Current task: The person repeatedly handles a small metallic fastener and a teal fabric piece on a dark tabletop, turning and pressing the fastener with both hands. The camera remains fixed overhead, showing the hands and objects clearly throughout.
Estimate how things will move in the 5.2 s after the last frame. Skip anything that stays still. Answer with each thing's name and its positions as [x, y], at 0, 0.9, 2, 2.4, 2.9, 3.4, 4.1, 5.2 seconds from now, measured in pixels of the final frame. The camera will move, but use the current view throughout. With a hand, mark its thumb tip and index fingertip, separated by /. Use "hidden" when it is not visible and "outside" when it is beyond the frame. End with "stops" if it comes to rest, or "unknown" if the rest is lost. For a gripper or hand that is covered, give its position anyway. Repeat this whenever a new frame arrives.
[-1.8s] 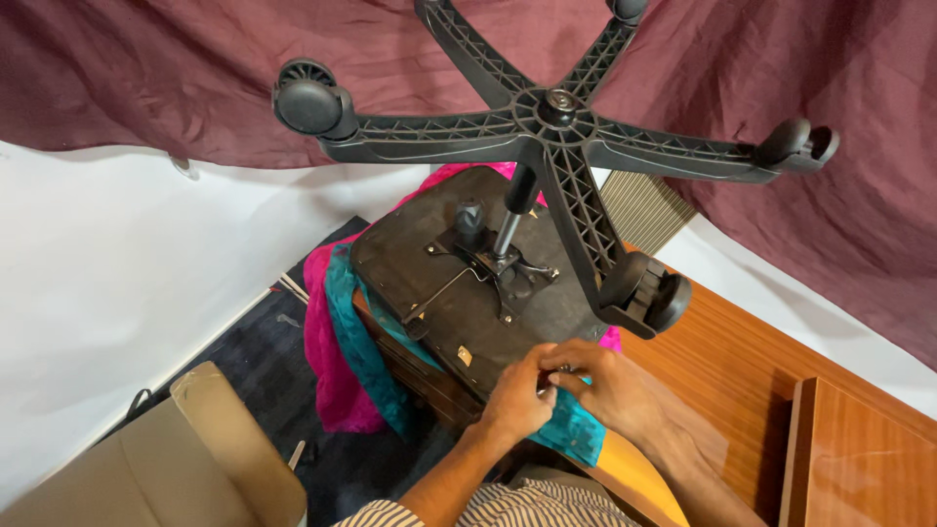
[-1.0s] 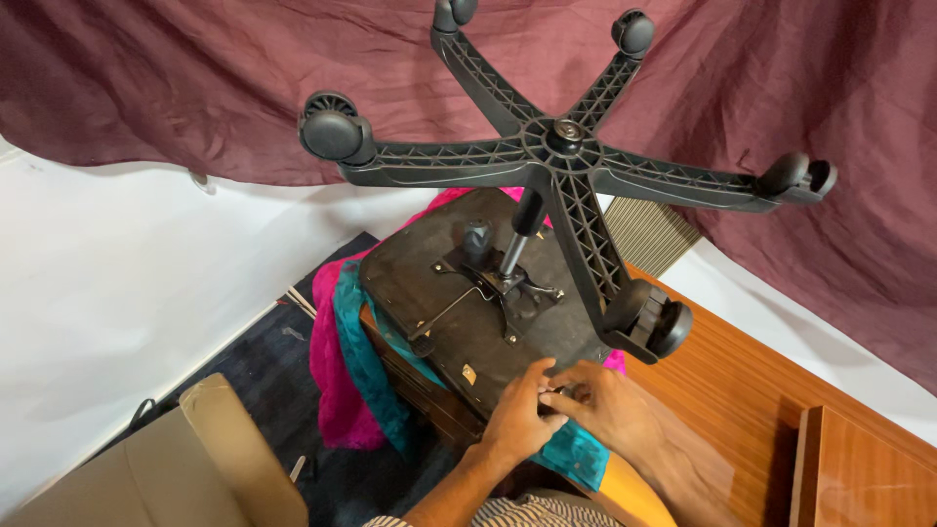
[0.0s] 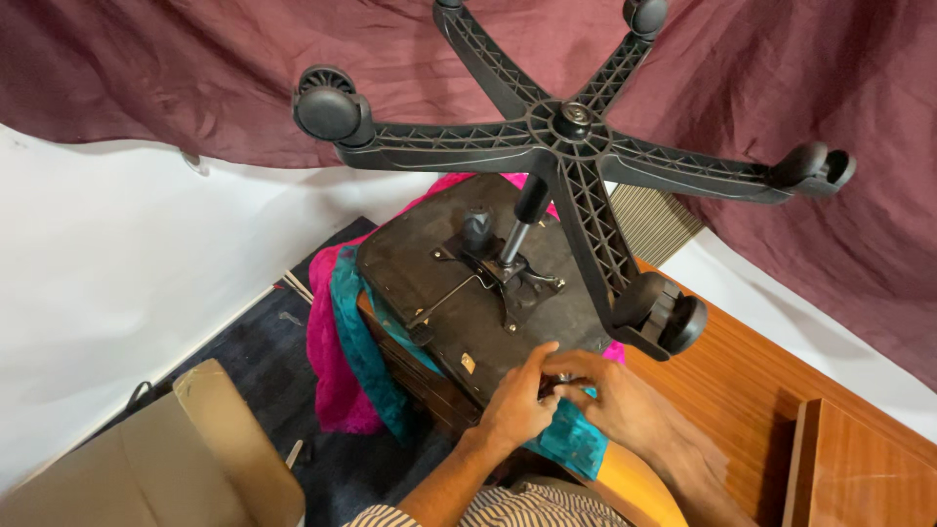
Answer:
right hand: [554, 396]/[542, 368] [552, 379]/[563, 368] [560, 385]/[573, 373] [559, 390]/[563, 368] [553, 389]/[550, 361] [560, 387]/[551, 367] [548, 389]/[538, 361] [550, 392]/[541, 359]

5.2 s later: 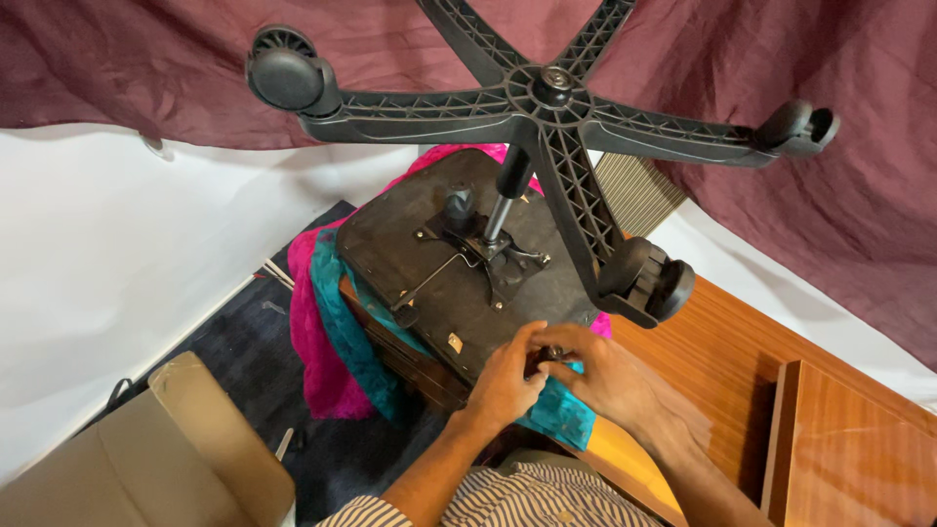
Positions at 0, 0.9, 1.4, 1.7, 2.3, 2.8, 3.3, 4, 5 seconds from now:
left hand: [547, 371]/[543, 322] [547, 374]/[539, 325] [547, 374]/[539, 325] [544, 372]/[537, 319] [545, 372]/[538, 317] [548, 379]/[539, 325] [546, 372]/[539, 323] [550, 376]/[538, 321] [543, 374]/[540, 353]
right hand: [540, 369]/[530, 337] [534, 362]/[532, 345] [541, 358]/[548, 346] [535, 363]/[533, 341] [540, 368]/[529, 342] [543, 360]/[545, 344] [542, 368]/[546, 343] [543, 352]/[549, 348] [537, 369]/[524, 348]

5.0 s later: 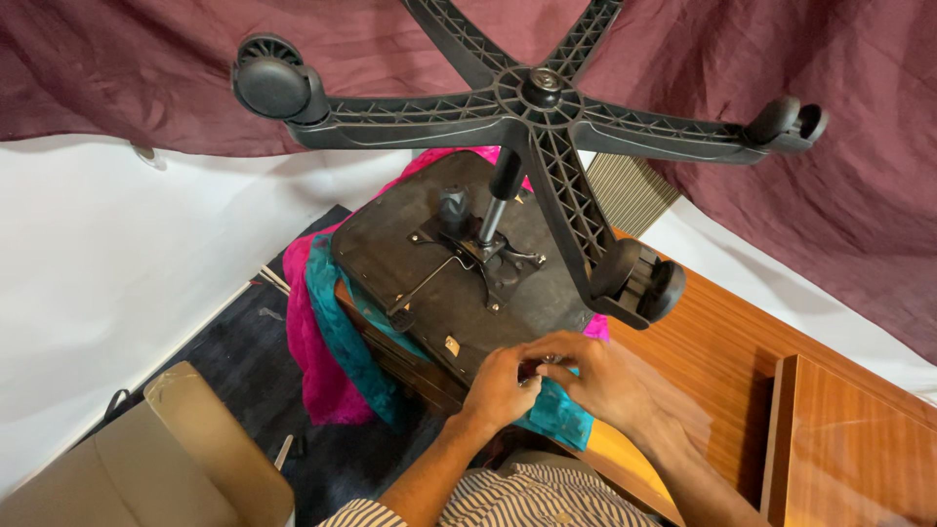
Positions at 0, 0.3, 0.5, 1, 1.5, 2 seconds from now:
right hand: [536, 371]/[522, 349] [538, 368]/[528, 343] [536, 368]/[544, 356] [538, 358]/[544, 341] [538, 367]/[526, 342] [537, 358]/[536, 342]

